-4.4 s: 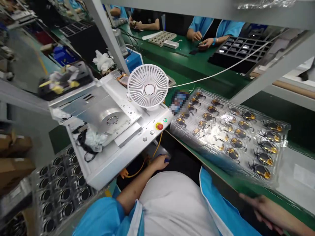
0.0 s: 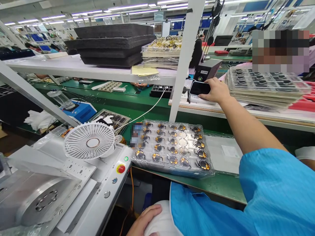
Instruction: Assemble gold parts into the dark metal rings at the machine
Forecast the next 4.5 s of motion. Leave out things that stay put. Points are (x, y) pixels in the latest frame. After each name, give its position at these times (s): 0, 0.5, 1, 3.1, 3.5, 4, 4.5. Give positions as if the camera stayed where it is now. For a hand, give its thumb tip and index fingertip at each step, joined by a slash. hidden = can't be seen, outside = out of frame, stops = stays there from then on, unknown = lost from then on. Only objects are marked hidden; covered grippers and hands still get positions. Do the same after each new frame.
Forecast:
left hand: outside/(161, 210) outside/(161, 211) outside/(162, 211) outside/(155, 219) outside outside/(39, 230) outside
right hand: (199, 96)/(203, 84) (199, 96)/(202, 83) (200, 89)/(201, 84) (135, 195)/(122, 179) (121, 204)/(108, 195) (122, 207)/(109, 194) outside

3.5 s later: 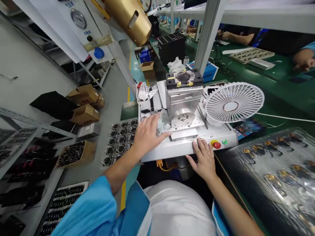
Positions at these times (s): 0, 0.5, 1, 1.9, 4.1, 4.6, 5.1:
crumpled white wipe: (163, 123) (167, 121) (156, 149) (181, 151) hidden hidden hidden
left hand: (171, 134)/(162, 119) (161, 127)/(168, 123) (147, 154)/(157, 144) (185, 165)/(186, 145) (98, 141)/(97, 140) (143, 118)/(143, 113) (146, 110)/(145, 107)
right hand: (190, 156)/(196, 144) (194, 159)/(196, 144) (161, 166)/(152, 162) (172, 157)/(176, 141) unknown

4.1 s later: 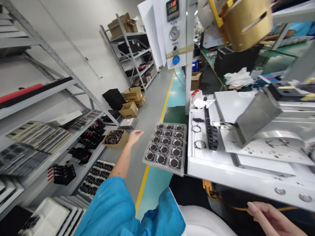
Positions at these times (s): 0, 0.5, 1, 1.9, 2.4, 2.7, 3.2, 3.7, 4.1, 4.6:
small flat scraper blade: (198, 120) (198, 120) (196, 113) (196, 114) (195, 115) (196, 115) (198, 102) (236, 58) (238, 57) (242, 58)
left hand: (142, 132)/(141, 131) (194, 124)/(193, 118) (197, 116)/(194, 113) (197, 117)/(192, 113) (195, 118)/(193, 112) (195, 118)/(194, 111) (200, 105)/(192, 97) (238, 64)/(219, 59) (240, 63)/(218, 60) (239, 62)/(217, 58)

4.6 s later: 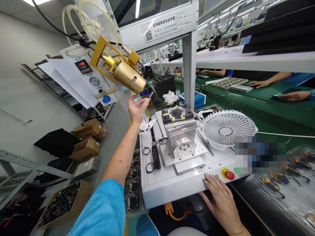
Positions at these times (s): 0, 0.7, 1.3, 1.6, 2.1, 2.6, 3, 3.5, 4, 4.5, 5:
small flat scraper blade: (148, 98) (147, 100) (153, 107) (153, 106) (152, 105) (152, 104) (152, 104) (153, 104) (147, 98) (145, 133) (147, 140)
left hand: (148, 100)/(138, 97) (146, 103)/(136, 100) (155, 111)/(142, 105) (155, 110)/(142, 105) (154, 110)/(141, 104) (152, 108)/(141, 105) (152, 108)/(142, 105) (152, 107)/(142, 104) (145, 103)/(136, 101) (147, 135)/(141, 129) (137, 154)/(137, 155)

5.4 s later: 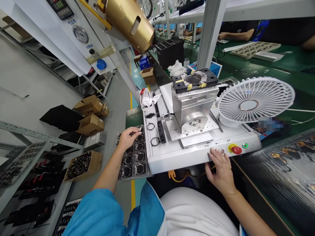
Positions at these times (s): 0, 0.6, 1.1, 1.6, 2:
dark metal ring: (136, 133) (173, 82) (189, 79) stops
left hand: (142, 131)/(140, 134) (185, 85)/(173, 92) (194, 93)/(188, 84) (184, 110)/(184, 80) (146, 134)/(145, 128)
right hand: (207, 162)/(209, 153) (207, 162)/(207, 152) (207, 162)/(206, 151) (226, 157)/(242, 146) (224, 156)/(239, 143)

